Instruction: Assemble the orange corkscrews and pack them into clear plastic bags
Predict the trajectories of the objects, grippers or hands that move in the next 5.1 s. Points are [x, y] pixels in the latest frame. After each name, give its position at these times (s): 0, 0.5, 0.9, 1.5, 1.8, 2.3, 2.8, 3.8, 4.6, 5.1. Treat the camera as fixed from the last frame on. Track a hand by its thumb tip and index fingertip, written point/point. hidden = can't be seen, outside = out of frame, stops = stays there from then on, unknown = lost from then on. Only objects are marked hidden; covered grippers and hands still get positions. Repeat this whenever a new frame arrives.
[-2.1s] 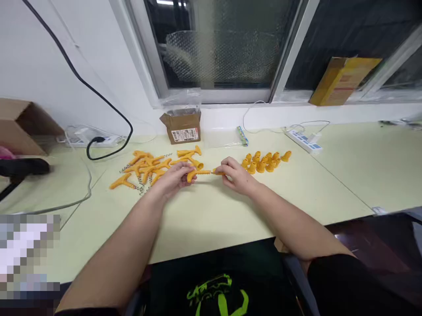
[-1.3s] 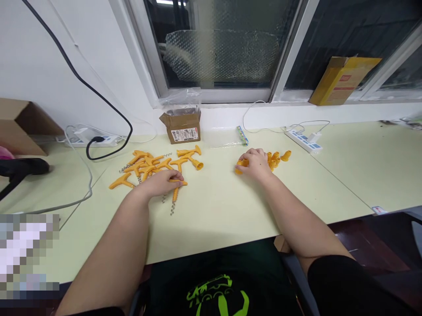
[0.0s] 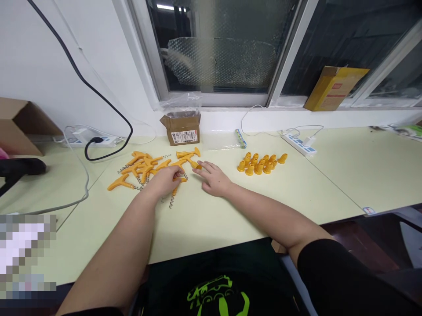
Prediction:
orange T-handle corkscrew: [188, 160] [202, 167] [212, 160] [209, 163] [204, 174] [195, 166] [189, 165] [192, 170] [191, 170] [189, 168]
orange T-handle corkscrew: [179, 164] [192, 178] [194, 176] [185, 183] hidden hidden hidden hidden hidden hidden
orange corkscrew sleeve: [196, 166] [213, 173] [225, 164] [224, 166] [223, 173] [219, 169] [234, 159] [238, 161] stops
left hand: [179, 180]/[183, 176] [190, 178]/[193, 173] [195, 183]/[197, 179] [188, 172]/[184, 159] [198, 178]/[205, 172] [193, 165]/[190, 158] [189, 165]/[186, 163] [191, 175]/[191, 174] [190, 174]/[190, 169] [184, 158]/[186, 153]
right hand: [204, 183]/[193, 171] [216, 178]/[215, 174] [226, 163]/[230, 162] [224, 164]/[225, 164] [220, 169]/[221, 172] [218, 174]/[215, 167] [233, 163]/[231, 156] [236, 164]/[234, 160] [234, 162]/[233, 160] [233, 162]/[232, 160]

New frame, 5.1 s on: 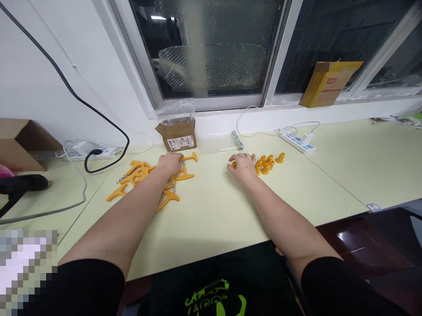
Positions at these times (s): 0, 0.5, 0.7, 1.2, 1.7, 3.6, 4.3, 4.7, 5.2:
orange T-handle corkscrew: [193, 157] [193, 144] [195, 158] [198, 167] [191, 171] [187, 182] [187, 182] [187, 182] [189, 179]
orange corkscrew sleeve: [181, 159] [192, 156] [208, 171] [215, 177] [217, 173] hidden hidden [235, 169] [235, 169]
left hand: [182, 164]/[184, 159] [195, 156]/[191, 148] [210, 170]/[191, 152] [203, 175]/[198, 166] [189, 167]/[185, 163] unknown
right hand: [229, 165]/[229, 163] [223, 164]/[221, 161] [211, 170]/[210, 165] [211, 173]/[212, 175] [218, 177]/[213, 173] [222, 172]/[220, 166] [222, 172]/[220, 167] [216, 185]/[213, 182] [217, 187]/[213, 185]

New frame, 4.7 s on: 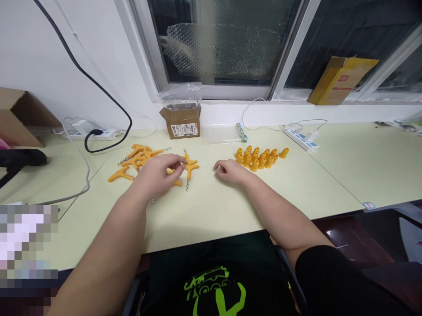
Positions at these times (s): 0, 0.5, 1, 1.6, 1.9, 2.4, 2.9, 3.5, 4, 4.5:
orange T-handle corkscrew: [190, 169] [191, 165] [198, 171] [199, 165] [197, 163] [198, 162] [192, 157] [195, 163] [191, 156] [188, 155]
orange corkscrew sleeve: [238, 159] [238, 159] [238, 159] [238, 159] [238, 159] [238, 157] [238, 156] [234, 158] [222, 158] [231, 149]
left hand: [183, 168]/[185, 167] [196, 166]/[193, 165] [196, 174]/[199, 169] [202, 168]/[197, 161] [201, 165]/[198, 157] [200, 165]/[200, 161] [194, 159]/[191, 149] [197, 166]/[200, 156] [195, 159]/[194, 161] [192, 156]/[193, 153]
right hand: [218, 173]/[215, 171] [219, 176]/[215, 174] [218, 177]/[214, 175] [212, 173]/[210, 164] [213, 174]/[211, 168] [215, 166]/[215, 164] [237, 151]/[238, 149] [235, 160]/[236, 154] [221, 161]/[219, 156] [229, 151]/[233, 147]

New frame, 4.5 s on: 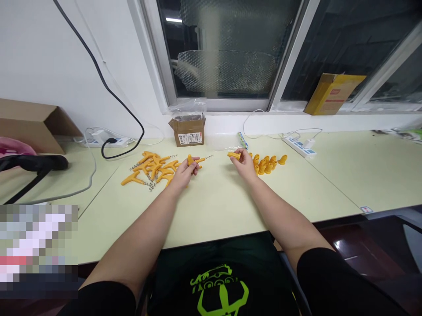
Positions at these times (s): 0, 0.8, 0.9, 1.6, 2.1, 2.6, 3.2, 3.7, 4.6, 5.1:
orange T-handle corkscrew: [193, 161] [193, 161] [193, 161] [193, 161] [193, 161] [193, 161] [195, 166] [191, 158] [199, 166] [201, 168]
orange T-handle corkscrew: [194, 161] [196, 160] [197, 161] [200, 166] [204, 171] [204, 168] [214, 163] stops
orange corkscrew sleeve: [240, 159] [240, 159] [240, 159] [240, 159] [240, 159] [240, 159] [240, 159] [240, 160] [226, 163] [221, 167]
orange corkscrew sleeve: [233, 155] [228, 158] [225, 160] [220, 167] [223, 176] [221, 172] [222, 173] [216, 178] stops
left hand: [197, 162]/[199, 159] [198, 163]/[201, 160] [199, 164]/[202, 161] [213, 173]/[210, 169] [214, 179]/[212, 174] [214, 174]/[213, 171] [197, 173]/[201, 168] [193, 163]/[193, 158] [193, 162]/[196, 160] [210, 170]/[203, 165]
right hand: [231, 158]/[235, 154] [228, 163]/[230, 155] [226, 164]/[228, 157] [218, 170]/[222, 166] [218, 173]/[218, 176] [217, 170]/[219, 172] [221, 171]/[228, 171] [241, 160]/[238, 158] [222, 166]/[221, 161] [217, 173]/[216, 167]

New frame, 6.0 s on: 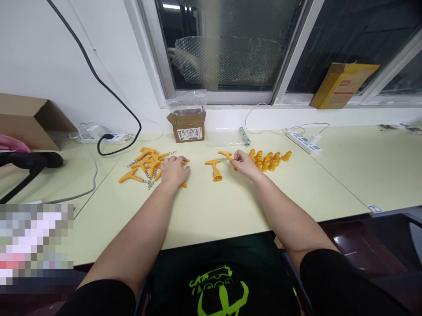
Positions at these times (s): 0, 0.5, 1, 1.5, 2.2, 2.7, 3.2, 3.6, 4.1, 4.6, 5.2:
orange T-handle corkscrew: [226, 155] [226, 160] [216, 151] stops
orange T-handle corkscrew: [183, 161] [184, 161] [184, 153] [190, 157] [198, 162] [200, 164] [201, 168] [200, 166] [204, 168] [241, 159] [226, 158]
orange corkscrew sleeve: [251, 161] [251, 160] [251, 158] [242, 159] [224, 162] [220, 164] [223, 171] [221, 168] [223, 176] [236, 170] [227, 169]
orange corkscrew sleeve: [234, 165] [230, 172] [219, 158] stops
orange corkscrew sleeve: [217, 176] [217, 176] [217, 176] [217, 176] [217, 176] [217, 176] [217, 176] [217, 176] [217, 176] [218, 177] [209, 168]
left hand: [190, 168]/[188, 163] [187, 167]/[185, 167] [188, 159]/[182, 150] [192, 160]/[184, 152] [203, 164]/[199, 157] [212, 168]/[200, 164] [215, 172]/[201, 167] [214, 170]/[200, 165] [215, 171]/[206, 165] [222, 184]/[225, 174] [210, 171]/[211, 162]
right hand: [230, 163]/[235, 161] [226, 167]/[228, 165] [250, 163]/[250, 161] [240, 164]/[239, 159] [225, 166]/[224, 160] [219, 169]/[219, 164] [217, 164]/[219, 168] [215, 171]/[217, 167] [219, 171]/[214, 169] [234, 165]/[236, 163] [226, 165]/[229, 163]

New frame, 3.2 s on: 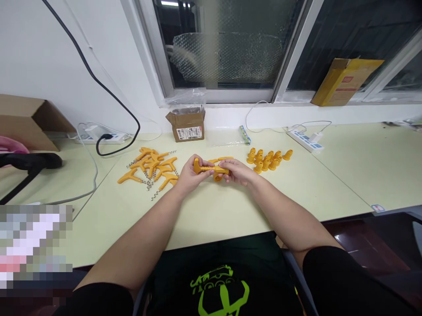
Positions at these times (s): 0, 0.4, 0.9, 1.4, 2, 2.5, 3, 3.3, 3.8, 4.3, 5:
orange T-handle corkscrew: [167, 181] [167, 181] [167, 181] [167, 181] [167, 181] [173, 188] [178, 189] [188, 183] [196, 170] [201, 170] [202, 168]
orange T-handle corkscrew: [200, 168] [199, 166] [203, 168] [241, 159] [226, 157] [225, 151] stops
orange corkscrew sleeve: [222, 170] [221, 167] [223, 176] [237, 169] [227, 168] [227, 159] stops
orange corkscrew sleeve: [217, 177] [217, 177] [217, 177] [217, 177] [208, 168] [204, 166] stops
orange corkscrew sleeve: [251, 155] [251, 155] [251, 155] [251, 155] [251, 155] [252, 155] [252, 155] [247, 160] [231, 162] [222, 166] [221, 169]
left hand: [215, 172]/[200, 167] [213, 170]/[199, 165] [215, 171]/[205, 165] [222, 183]/[225, 174] [210, 171]/[211, 161] [182, 184]/[178, 175] [184, 187]/[186, 184] [193, 177]/[192, 176] [196, 162]/[196, 158] [204, 163]/[202, 159] [213, 173]/[203, 156]
right hand: [217, 164]/[219, 167] [215, 170]/[217, 167] [218, 171]/[214, 169] [234, 164]/[236, 162] [226, 164]/[229, 162] [237, 158]/[237, 156] [252, 159]/[252, 158] [249, 159]/[250, 158] [229, 165]/[228, 160] [221, 172]/[218, 165] [214, 167]/[218, 169]

